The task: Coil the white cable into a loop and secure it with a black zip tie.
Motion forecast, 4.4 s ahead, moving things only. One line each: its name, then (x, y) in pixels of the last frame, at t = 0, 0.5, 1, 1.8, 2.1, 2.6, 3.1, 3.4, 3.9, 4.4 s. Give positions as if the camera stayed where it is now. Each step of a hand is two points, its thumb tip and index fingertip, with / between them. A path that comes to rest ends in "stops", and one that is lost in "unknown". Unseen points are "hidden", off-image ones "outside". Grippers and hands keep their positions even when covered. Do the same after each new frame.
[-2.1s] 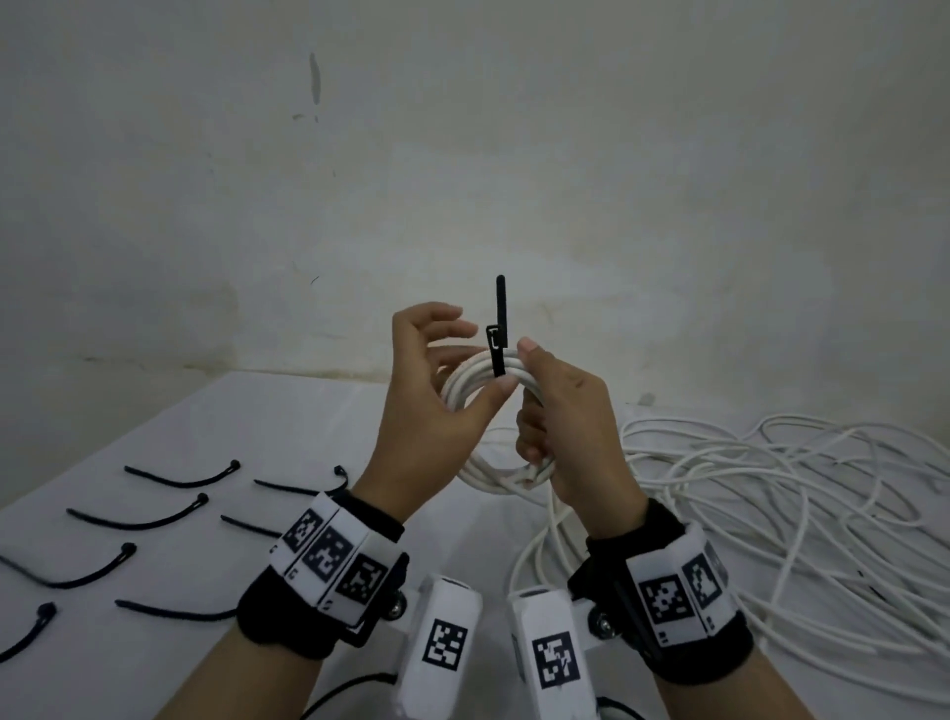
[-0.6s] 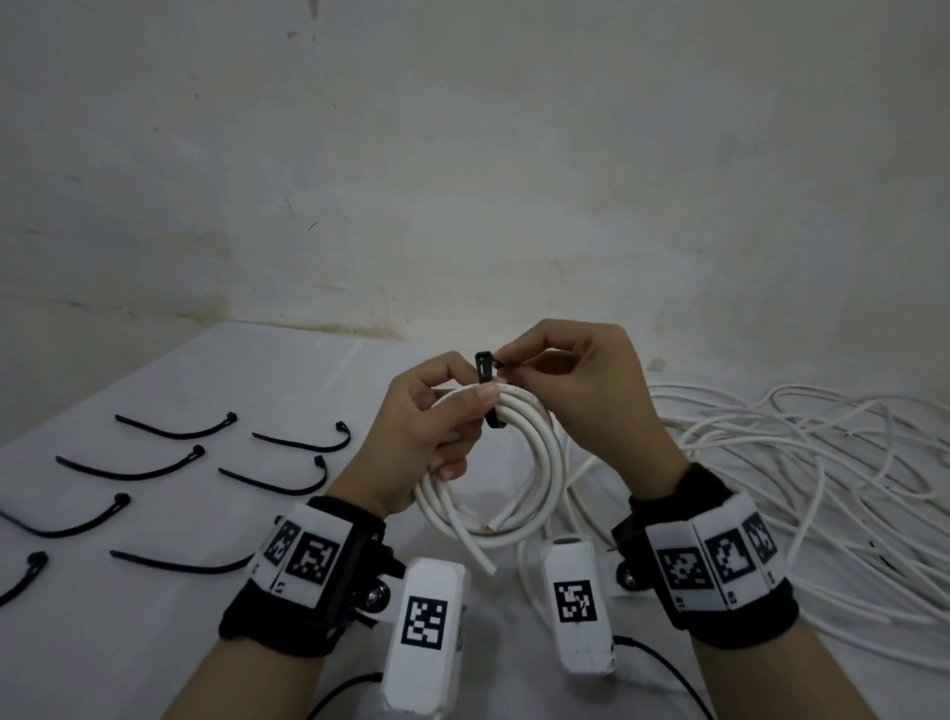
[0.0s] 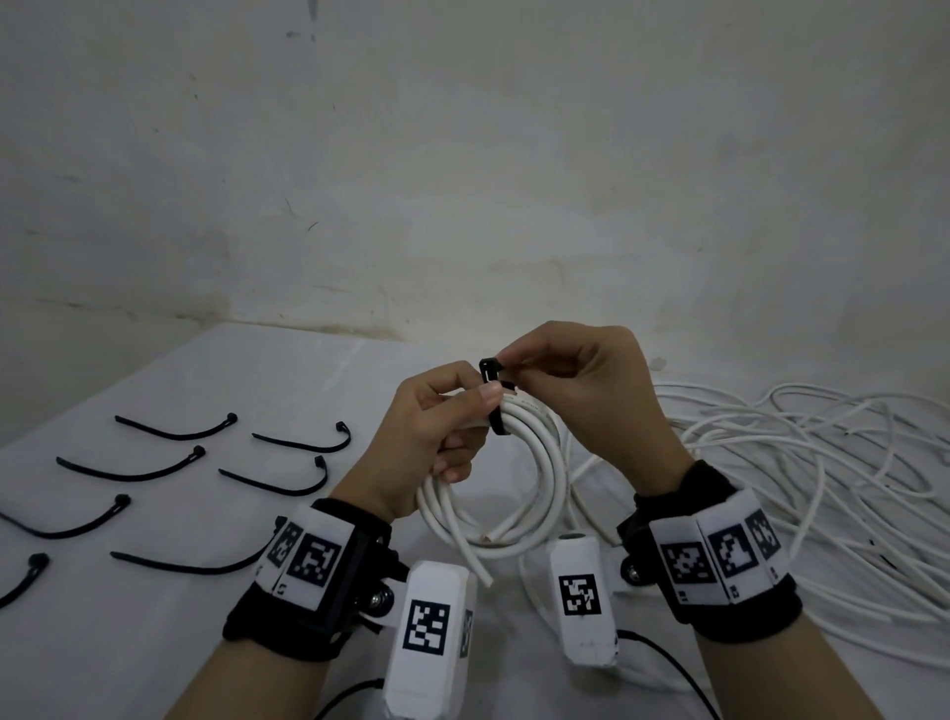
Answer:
white cable: (494, 472) (497, 481) (485, 473) (496, 477) (508, 482) (512, 487) (505, 457) (510, 406) (499, 410) (454, 381)
black zip tie: (491, 380) (493, 383) (493, 399) (514, 391) (537, 381) (536, 379) (483, 334) (521, 301) (510, 310) (430, 290)
left hand: (495, 385)/(496, 406) (502, 389)/(485, 400) (504, 396)/(487, 416) (514, 400)/(518, 387) (536, 413)/(536, 400) (539, 406)/(528, 409) (478, 357)/(492, 353) (489, 379)/(481, 342) (473, 364)/(481, 354) (420, 344)/(435, 353)
right hand: (511, 366)/(499, 354) (513, 361)/(493, 348) (494, 359)/(502, 367) (525, 340)/(529, 343) (559, 313)/(566, 318) (530, 346)/(529, 361) (495, 366)/(481, 354) (517, 342)/(524, 327) (510, 363)/(511, 345) (461, 472)/(463, 347)

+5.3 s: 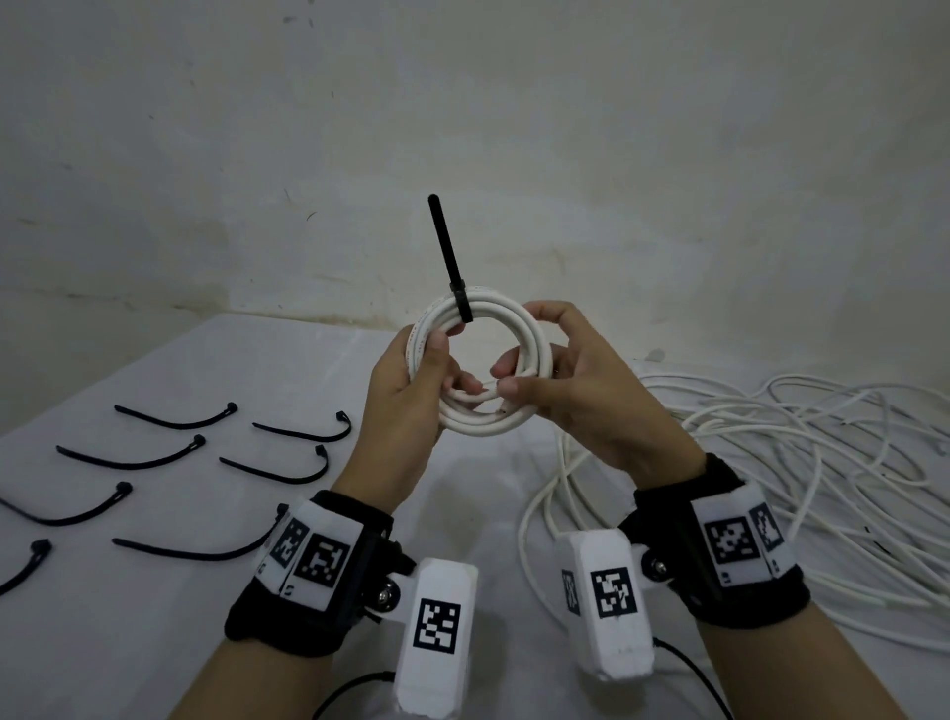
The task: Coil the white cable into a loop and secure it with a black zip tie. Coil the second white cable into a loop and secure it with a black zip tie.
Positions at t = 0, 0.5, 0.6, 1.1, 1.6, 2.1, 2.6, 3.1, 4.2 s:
white cable: (478, 361) (489, 369) (490, 376) (504, 386) (496, 367) (367, 326) (283, 328) (245, 338) (246, 343)
black zip tie: (450, 260) (468, 263) (480, 270) (515, 283) (527, 266) (376, 257) (291, 293) (254, 308) (265, 308)
left hand: (438, 326)/(467, 321) (453, 329)/(480, 327) (442, 327)/(480, 337) (471, 343)/(503, 349) (468, 341)/(490, 338) (344, 326)/(354, 311) (266, 327)/(272, 327) (241, 331)/(241, 342) (269, 329)/(239, 328)
right hand: (496, 389)/(510, 319) (507, 365)/(507, 354) (521, 338)/(505, 338) (543, 307)/(531, 338) (550, 292)/(538, 328) (474, 360)/(456, 367) (479, 425)/(469, 410) (475, 431)/(464, 415) (473, 432)/(461, 423)

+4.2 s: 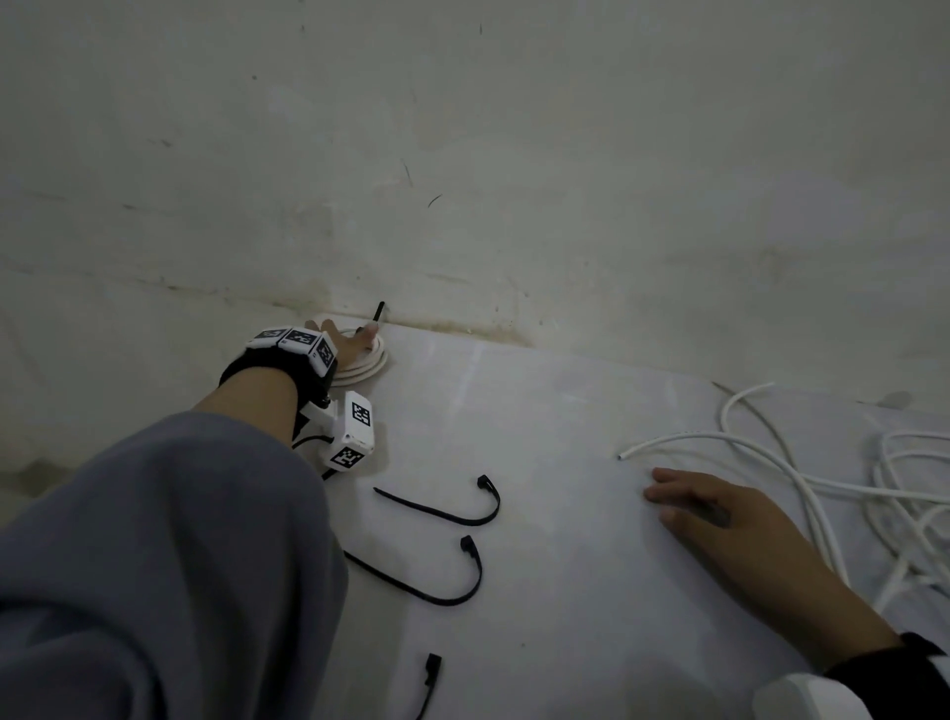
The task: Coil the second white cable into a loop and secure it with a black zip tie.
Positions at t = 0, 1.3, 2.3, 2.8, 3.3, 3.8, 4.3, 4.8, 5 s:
white cable: (353, 358) (366, 381) stops
black zip tie: (376, 316) (405, 350) stops
white cable: (742, 442) (697, 445) (778, 324) (655, 400) (691, 406) (716, 418) (727, 424) (736, 424) (741, 388)
left hand: (377, 339)/(342, 334) (802, 383)/(788, 399) (817, 301)/(867, 376) (925, 390)/outside (929, 431)/outside outside outside outside outside
right hand: (662, 519)/(645, 504) (859, 533)/(815, 501) outside outside outside outside outside outside outside

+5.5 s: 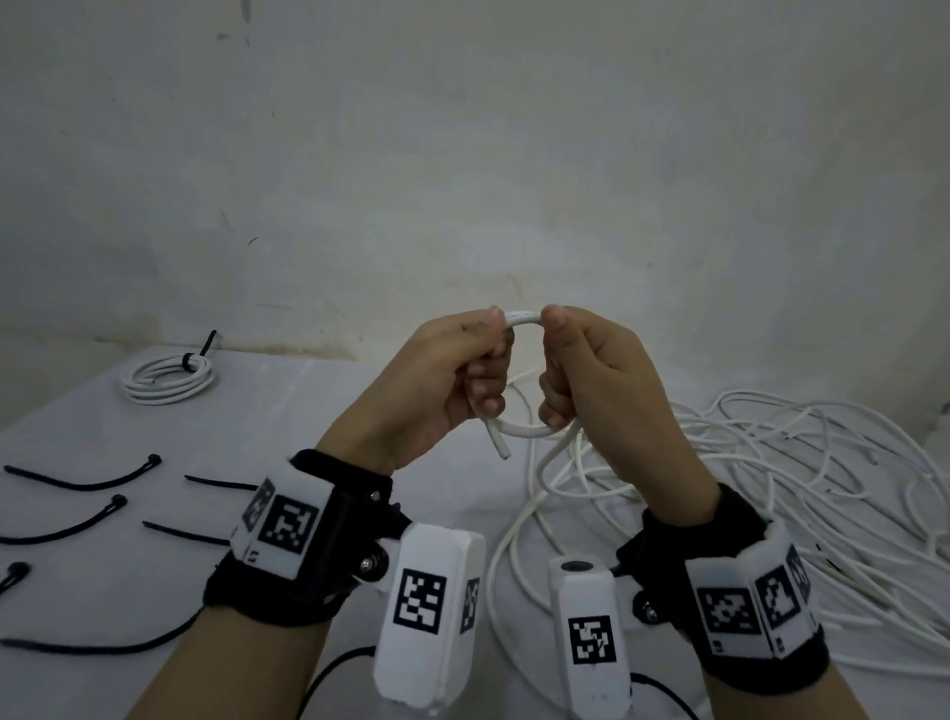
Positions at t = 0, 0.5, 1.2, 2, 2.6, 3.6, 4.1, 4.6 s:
white cable: (524, 374) (435, 287) (506, 360) (525, 379) (521, 390) (540, 386) (454, 323) (420, 328)
left hand: (507, 306)/(494, 352) (362, 257)/(370, 288) (481, 309)/(480, 344) (531, 353)/(515, 355) (520, 319)/(519, 343) (505, 303)/(501, 359) (390, 273)/(392, 321) (361, 275)/(369, 318)
right hand: (548, 309)/(555, 366) (546, 373)/(549, 355) (503, 400)/(487, 397) (564, 350)/(526, 297) (533, 343)/(526, 301) (552, 335)/(535, 313) (623, 353)/(620, 343) (528, 433)/(474, 419)

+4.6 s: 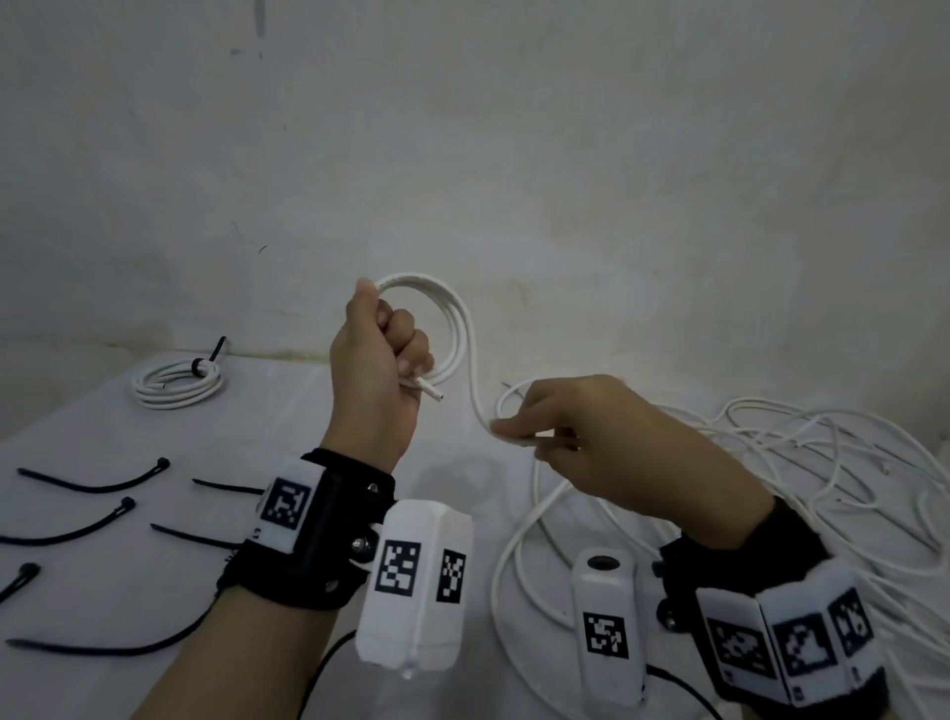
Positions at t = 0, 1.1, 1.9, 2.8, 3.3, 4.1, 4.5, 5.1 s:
white cable: (426, 334) (539, 392) (519, 378) (529, 384) (543, 385) (592, 366) (550, 363) (627, 340)
left hand: (368, 281)/(376, 323) (512, 322)/(510, 374) (489, 292)/(469, 349) (513, 318)/(521, 348) (516, 382)/(527, 311) (520, 337)/(572, 374) (586, 442)/(608, 466) (546, 416)/(564, 401)
right hand: (533, 439)/(479, 424) (533, 384)/(557, 357) (543, 355)/(535, 318) (554, 346)/(527, 325) (576, 338)/(545, 327) (642, 281)/(656, 350) (622, 274)/(634, 352) (726, 264)/(702, 344)

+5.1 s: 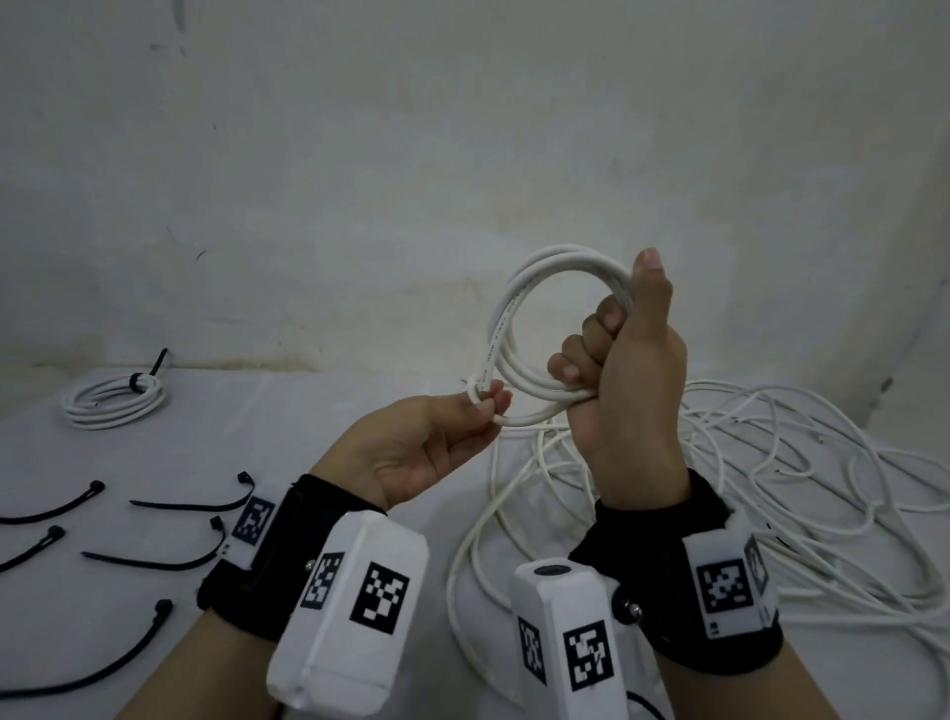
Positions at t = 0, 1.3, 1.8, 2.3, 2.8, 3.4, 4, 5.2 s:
white cable: (558, 331) (491, 382) (460, 370) (461, 366) (443, 331) (460, 334) (492, 351) (525, 350)
left hand: (489, 410)/(504, 394) (463, 338)/(479, 339) (426, 320)/(441, 340) (423, 318)/(440, 337) (394, 298)/(419, 293) (413, 308)/(434, 308) (449, 324)/(470, 320) (446, 366)/(453, 352)
right hand: (643, 253)/(624, 331) (520, 304)/(517, 369) (529, 296)/(522, 332) (546, 315)/(549, 309) (525, 325)/(510, 275) (528, 304)/(510, 288) (552, 297)/(543, 347) (601, 299)/(584, 363)

